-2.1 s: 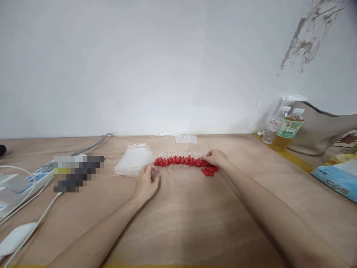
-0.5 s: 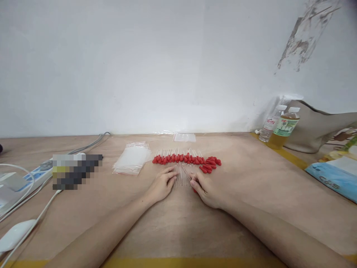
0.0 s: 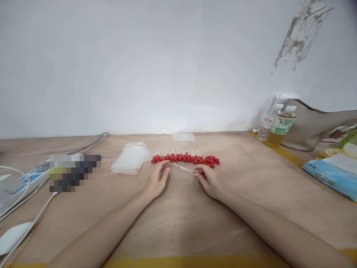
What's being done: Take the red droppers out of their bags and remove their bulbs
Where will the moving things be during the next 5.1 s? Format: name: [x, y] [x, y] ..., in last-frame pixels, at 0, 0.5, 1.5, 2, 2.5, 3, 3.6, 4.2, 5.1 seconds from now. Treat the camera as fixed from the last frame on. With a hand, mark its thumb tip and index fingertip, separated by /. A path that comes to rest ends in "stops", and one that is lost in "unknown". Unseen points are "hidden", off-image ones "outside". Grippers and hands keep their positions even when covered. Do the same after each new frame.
red dropper bulb: [197, 173] [189, 181] [189, 187] [200, 165] [213, 147] [211, 158] hidden hidden hidden
clear glass dropper tube: [184, 168] [181, 180] [183, 187] [165, 165] [170, 173] [171, 171] hidden hidden hidden
red dropper bulb: hidden hidden hidden hidden hidden hidden hidden [203, 156] [190, 181]
clear glass dropper tube: hidden hidden hidden hidden hidden hidden hidden [199, 149] [183, 180]
left hand: [168, 169]/[170, 162] [181, 180]/[183, 179] [178, 187]/[181, 188] [159, 172]/[165, 165] [169, 175]/[171, 173] [170, 175]/[171, 166] [168, 177]/[171, 165] [167, 176]/[171, 165] [177, 184]/[184, 177]
right hand: [197, 174]/[195, 171] [186, 184]/[185, 181] [190, 190]/[186, 188] [205, 169]/[199, 162] [215, 149]/[215, 149] [210, 159]/[211, 159] [203, 155]/[205, 157] [200, 152]/[204, 154] [189, 182]/[189, 182]

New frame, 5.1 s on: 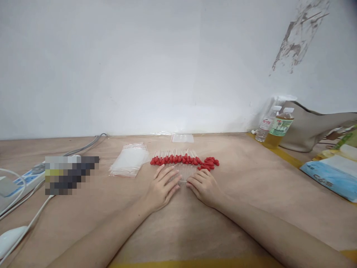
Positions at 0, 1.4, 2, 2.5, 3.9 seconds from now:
red dropper bulb: [189, 182] [199, 176] [214, 157] [211, 159] hidden
clear glass dropper tube: [182, 182] [169, 174] [169, 174] [170, 175] hidden
left hand: [177, 186]/[184, 178] [163, 177]/[166, 177] [167, 174]/[169, 173] [170, 177]/[171, 171] [164, 174]/[167, 163]
right hand: [188, 183]/[188, 183] [201, 177]/[197, 173] [216, 159]/[217, 158] [212, 159]/[211, 159] [202, 155]/[201, 157]

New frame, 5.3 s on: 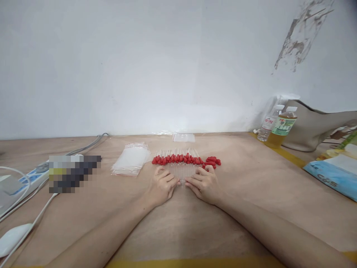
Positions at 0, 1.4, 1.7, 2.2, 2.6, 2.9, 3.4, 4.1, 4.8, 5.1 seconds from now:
red dropper bulb: [187, 182] [218, 154] [222, 150] [212, 155] [212, 158] hidden hidden hidden hidden hidden
clear glass dropper tube: [182, 182] [165, 167] [168, 171] [171, 174] [171, 176] hidden hidden hidden hidden hidden
red dropper bulb: hidden hidden hidden hidden hidden hidden hidden [198, 152] [188, 182] [188, 183]
clear glass dropper tube: hidden hidden hidden hidden hidden hidden hidden [193, 145] [183, 182] [184, 183]
left hand: [178, 182]/[178, 182] [157, 174]/[166, 168] [164, 174]/[168, 172] [170, 177]/[173, 173] [170, 178]/[172, 173] [167, 176]/[171, 170] [165, 179]/[170, 174] [165, 175]/[166, 165] [184, 183]/[185, 182] [183, 184]/[183, 186]
right hand: [188, 183]/[185, 181] [219, 156]/[215, 151] [223, 153]/[226, 148] [215, 156]/[213, 156] [213, 158]/[211, 158] [218, 155]/[215, 156] [200, 155]/[204, 156] [195, 148]/[195, 150] [189, 184]/[187, 182] [188, 186]/[187, 184]

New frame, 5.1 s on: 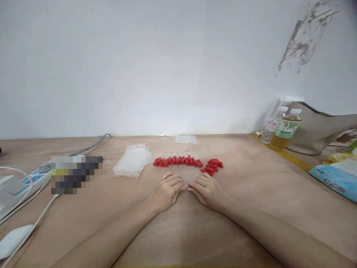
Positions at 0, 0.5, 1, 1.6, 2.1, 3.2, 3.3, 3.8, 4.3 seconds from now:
red dropper bulb: [190, 186] [191, 189] [191, 192] [192, 192] [208, 157] [215, 156] [215, 156] stops
clear glass dropper tube: [185, 186] [185, 190] [185, 192] [184, 194] [167, 172] [170, 179] [171, 179] [171, 178] hidden
left hand: [184, 187]/[184, 189] [183, 191]/[185, 191] [183, 192]/[184, 193] [178, 193]/[182, 193] [164, 176]/[168, 174] [170, 193]/[171, 171] [172, 191]/[173, 172] [172, 186]/[170, 168] [171, 184]/[171, 170]
right hand: [190, 189]/[189, 187] [191, 191]/[188, 189] [193, 194]/[187, 190] [198, 196]/[189, 191] [210, 161]/[206, 157] [213, 155]/[213, 158] [213, 154]/[213, 158] [216, 150]/[216, 154] [184, 152]/[191, 153]

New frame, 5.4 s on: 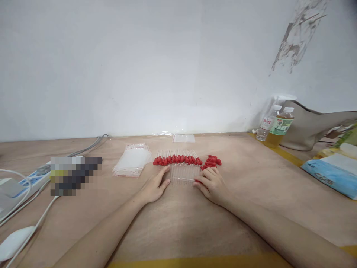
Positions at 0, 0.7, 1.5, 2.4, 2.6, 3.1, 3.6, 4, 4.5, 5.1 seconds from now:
red dropper bulb: [198, 181] [191, 188] [193, 191] [210, 156] [217, 146] [211, 151] [213, 155] stops
clear glass dropper tube: [186, 179] [186, 187] [187, 190] [166, 168] [168, 170] [170, 174] [170, 174] hidden hidden hidden
left hand: [169, 179]/[170, 167] [184, 189]/[186, 189] [182, 191]/[183, 194] [162, 173]/[166, 170] [165, 172]/[168, 169] [170, 174]/[169, 168] stops
right hand: [196, 183]/[195, 180] [192, 189]/[192, 189] [194, 191]/[193, 189] [214, 167]/[210, 156] [218, 150]/[220, 144] [211, 151]/[212, 152] [213, 150]/[213, 152] [215, 147]/[213, 149] stops

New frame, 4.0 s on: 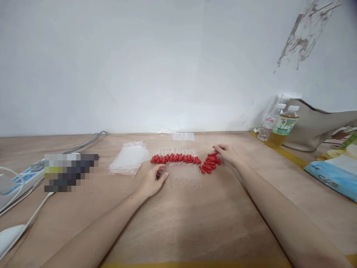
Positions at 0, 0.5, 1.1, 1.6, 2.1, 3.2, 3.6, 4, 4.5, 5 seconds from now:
red dropper bulb: [198, 161] [198, 161] [198, 161] [197, 160] [197, 155] [188, 189] [189, 192] [189, 192] [206, 163] [217, 144]
clear glass dropper tube: hidden hidden hidden hidden [193, 150] [184, 189] [185, 191] [183, 192] [163, 167] [165, 171]
left hand: [167, 173]/[166, 167] [167, 173]/[166, 167] [166, 172]/[166, 167] [166, 174]/[167, 165] [163, 170]/[164, 163] [184, 190]/[186, 188] [181, 190]/[181, 192] [179, 191]/[180, 193] [159, 172]/[163, 169] [163, 175]/[165, 168]
right hand: [215, 146]/[213, 148] [214, 147]/[213, 145] [216, 146]/[215, 148] [194, 160]/[200, 160] [200, 154]/[203, 161] [190, 191]/[188, 188] [190, 192]/[188, 190] [194, 193]/[189, 188] [211, 171]/[205, 163] [218, 144]/[221, 145]

